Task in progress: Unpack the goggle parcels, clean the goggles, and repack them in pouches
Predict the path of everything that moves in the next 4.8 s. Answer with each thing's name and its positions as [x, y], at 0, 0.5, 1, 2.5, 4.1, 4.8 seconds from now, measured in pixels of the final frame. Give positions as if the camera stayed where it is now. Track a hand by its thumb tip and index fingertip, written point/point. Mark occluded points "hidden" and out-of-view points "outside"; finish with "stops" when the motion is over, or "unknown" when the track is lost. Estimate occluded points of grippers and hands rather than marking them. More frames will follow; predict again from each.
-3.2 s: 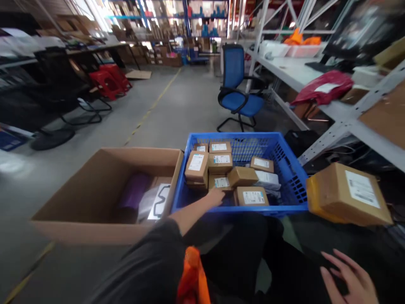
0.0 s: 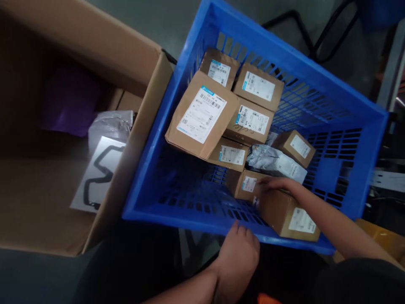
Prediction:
small brown cardboard box with label: [229, 155] [229, 155] [229, 155] [238, 163] [208, 174] [208, 174]
left hand: [252, 252]/[250, 244] [258, 259]/[252, 242] [259, 255]/[254, 244] [269, 260]/[264, 249] [264, 256]/[259, 242] [257, 257]/[253, 247]

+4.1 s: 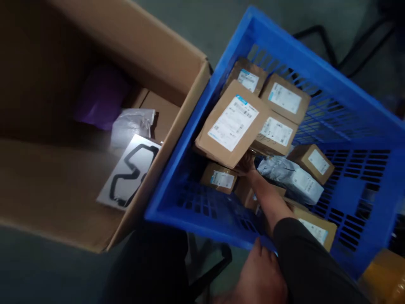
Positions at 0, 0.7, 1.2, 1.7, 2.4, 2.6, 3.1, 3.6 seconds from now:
brown cardboard box with white label: hidden [241, 159] [338, 181] [332, 177] [343, 179] stops
brown cardboard box with white and blue label: [275, 133] [275, 133] [275, 133] [275, 133] [269, 133] [271, 155] [217, 184] [213, 179]
left hand: [284, 277]/[276, 260] [276, 277]/[270, 265] [276, 284]/[275, 274] [278, 281]/[274, 273] [280, 264]/[277, 257] [289, 278]/[282, 270] [289, 283]/[280, 277] [278, 272]/[271, 266]

